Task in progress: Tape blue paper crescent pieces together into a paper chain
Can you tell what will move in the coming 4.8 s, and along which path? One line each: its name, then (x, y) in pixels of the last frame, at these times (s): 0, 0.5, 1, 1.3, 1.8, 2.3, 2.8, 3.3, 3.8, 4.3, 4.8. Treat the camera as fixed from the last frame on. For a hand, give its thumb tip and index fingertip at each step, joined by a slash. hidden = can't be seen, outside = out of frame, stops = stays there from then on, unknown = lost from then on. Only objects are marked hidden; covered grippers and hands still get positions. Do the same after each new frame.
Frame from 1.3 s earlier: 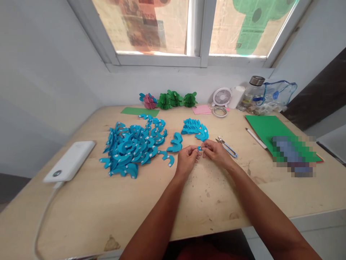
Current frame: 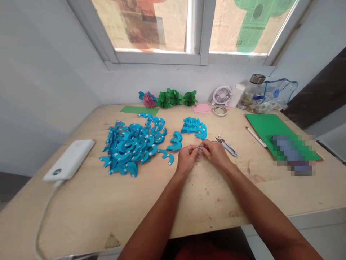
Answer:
left hand: (199, 150)/(202, 150) (199, 150)/(203, 150) (200, 150)/(203, 150) (199, 150)/(203, 152) (197, 151)/(201, 152) (197, 151)/(201, 153) (196, 148)/(199, 149) (198, 147)/(198, 150) (198, 145)/(194, 140) (195, 145)/(193, 142) (199, 146)/(196, 145)
right hand: (202, 149)/(201, 149) (202, 148)/(201, 149) (202, 149)/(201, 149) (202, 149)/(200, 149) (201, 148)/(199, 151) (203, 146)/(200, 150) (204, 141)/(203, 147) (201, 144)/(204, 150) (197, 151)/(205, 155) (198, 149)/(203, 156) (224, 135)/(222, 135)

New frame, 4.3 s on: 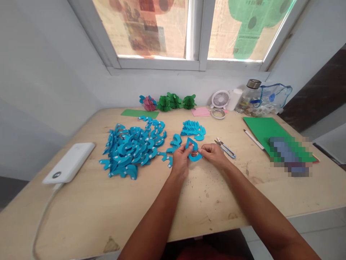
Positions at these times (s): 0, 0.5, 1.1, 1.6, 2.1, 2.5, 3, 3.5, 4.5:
blue paper crescent chain piece: (194, 150) (197, 155) (198, 155) (197, 154) (198, 155) (198, 157) stops
left hand: (195, 147)/(193, 144) (198, 148)/(196, 147) (199, 150)/(197, 148) (198, 149)/(196, 148) (198, 149)/(197, 147) (199, 151)/(199, 148) (199, 150)/(200, 152) stops
right hand: (197, 151)/(203, 158) (223, 138)/(221, 138) (219, 138)/(219, 140) (217, 136)/(216, 137) (199, 148)/(199, 149) (202, 148)/(200, 150) (202, 148)/(200, 150) (202, 148)/(200, 151) (200, 150)/(198, 152)

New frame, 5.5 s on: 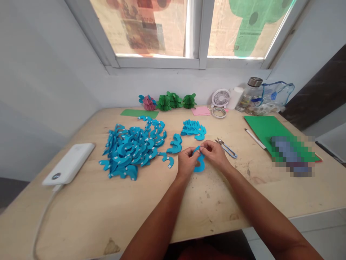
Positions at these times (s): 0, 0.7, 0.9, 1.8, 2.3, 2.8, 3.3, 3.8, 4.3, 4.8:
right hand: (200, 149)/(200, 151) (215, 139)/(212, 141) (223, 140)/(221, 140) (223, 141)/(221, 141) (219, 140)/(220, 141) (220, 139)/(221, 141) (222, 139)/(221, 140) (225, 141)/(222, 140) stops

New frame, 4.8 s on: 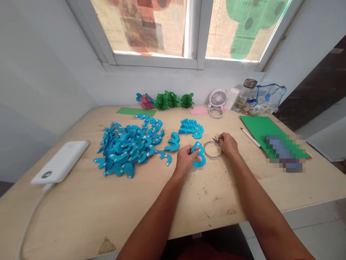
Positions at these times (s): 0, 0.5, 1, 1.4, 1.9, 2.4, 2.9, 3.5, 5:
blue paper crescent chain piece: (199, 155) (199, 155) (198, 154) (199, 154) (198, 154) (196, 152) (194, 150) (196, 148) (193, 146)
left hand: (200, 151)/(199, 151) (200, 151)/(199, 151) (199, 151)/(199, 150) (200, 151)/(199, 150) (201, 150)/(199, 150) (198, 149)/(196, 148) (194, 146)/(193, 145) (199, 149)/(199, 148) (196, 148)/(194, 147)
right hand: (222, 140)/(219, 140) (220, 139)/(219, 140) (221, 138)/(220, 139) (221, 138)/(220, 139) (222, 135)/(221, 136) (209, 140)/(208, 141) (200, 145)/(200, 140) (200, 145)/(201, 136) (197, 150)/(198, 149)

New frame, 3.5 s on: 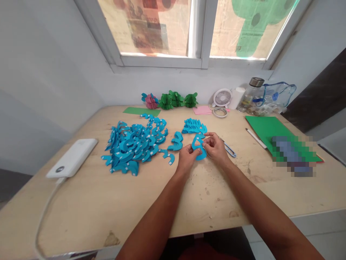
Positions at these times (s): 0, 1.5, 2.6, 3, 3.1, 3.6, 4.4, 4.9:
left hand: (202, 150)/(201, 148) (199, 149)/(197, 147) (199, 148)/(195, 145) stops
right hand: (203, 145)/(204, 136) (200, 150)/(201, 149) stops

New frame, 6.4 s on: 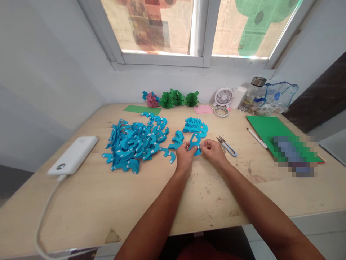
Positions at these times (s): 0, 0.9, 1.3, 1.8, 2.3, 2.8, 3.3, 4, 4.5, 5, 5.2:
blue paper crescent chain piece: (195, 145) (195, 145) (195, 145) (199, 144) (200, 144) (201, 148) (178, 135) (180, 139) (179, 140) (200, 150) hidden
blue-handled thread snips: (227, 147) (227, 147) (227, 147) (227, 147) (227, 147) (227, 147) (225, 144) (223, 141) (224, 140) stops
left hand: (199, 147)/(197, 143) (198, 147)/(196, 144) (197, 146)/(195, 143) (196, 140)/(198, 141) (195, 139)/(197, 143) (202, 145)/(200, 149) (177, 140)/(177, 141) (177, 145)/(178, 142) (178, 149)/(179, 149) (198, 155)/(199, 153) (209, 161)/(212, 156)
right hand: (201, 148)/(200, 148) (200, 148)/(200, 149) (202, 145)/(201, 149) (202, 145)/(203, 148) (202, 145)/(202, 148) (201, 142)/(202, 147) (220, 133)/(218, 137) (226, 144)/(226, 144) (227, 142)/(227, 143) (226, 140)/(226, 140) (227, 139)/(227, 140)

